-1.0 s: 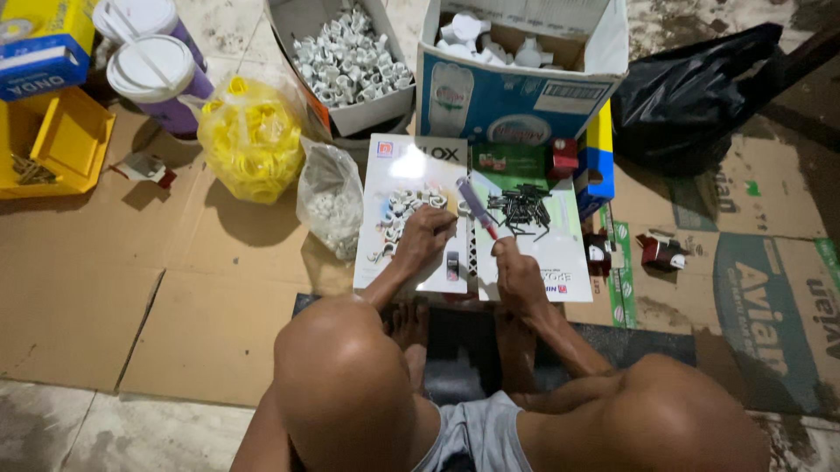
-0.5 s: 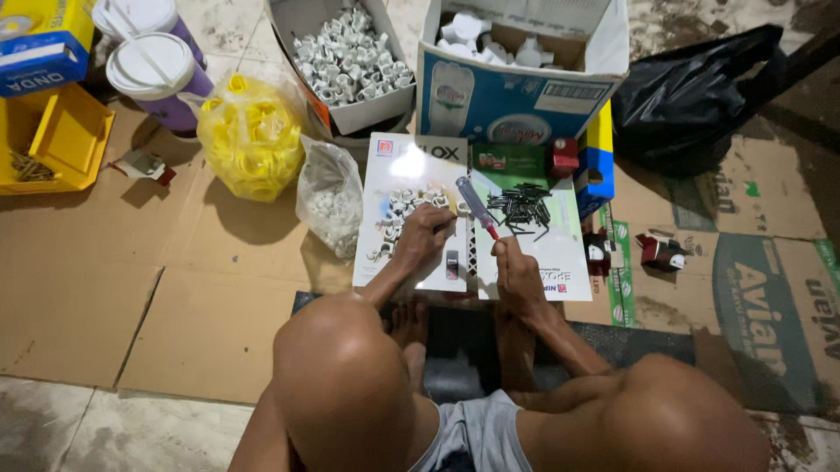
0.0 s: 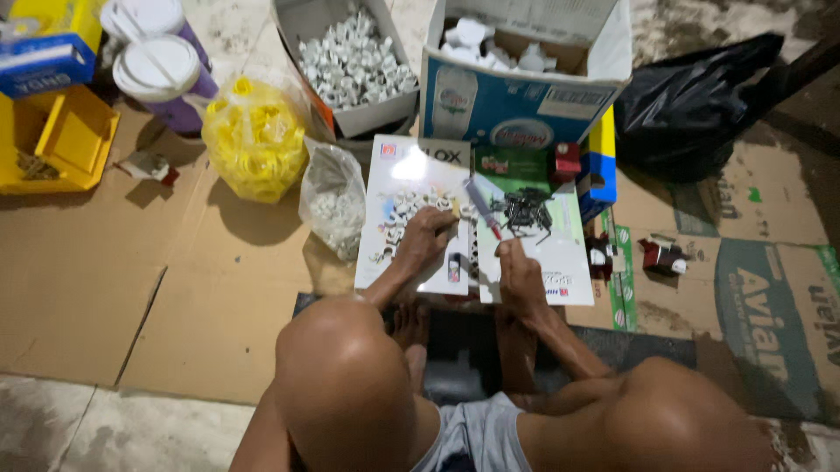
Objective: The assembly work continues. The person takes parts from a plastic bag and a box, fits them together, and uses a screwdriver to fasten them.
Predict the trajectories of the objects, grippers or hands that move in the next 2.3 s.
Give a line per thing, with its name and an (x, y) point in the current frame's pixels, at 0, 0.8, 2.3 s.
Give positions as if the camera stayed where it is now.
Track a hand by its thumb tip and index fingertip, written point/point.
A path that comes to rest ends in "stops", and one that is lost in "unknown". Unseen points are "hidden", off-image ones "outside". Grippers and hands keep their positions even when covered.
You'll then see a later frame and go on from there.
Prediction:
gray metal tool with red handle: (483, 208) (497, 208) (481, 227)
left hand: (448, 233)/(457, 231) (455, 231)/(458, 224) (472, 232)/(472, 217)
right hand: (497, 258)/(495, 263) (515, 237)/(508, 248) (513, 240)/(521, 231)

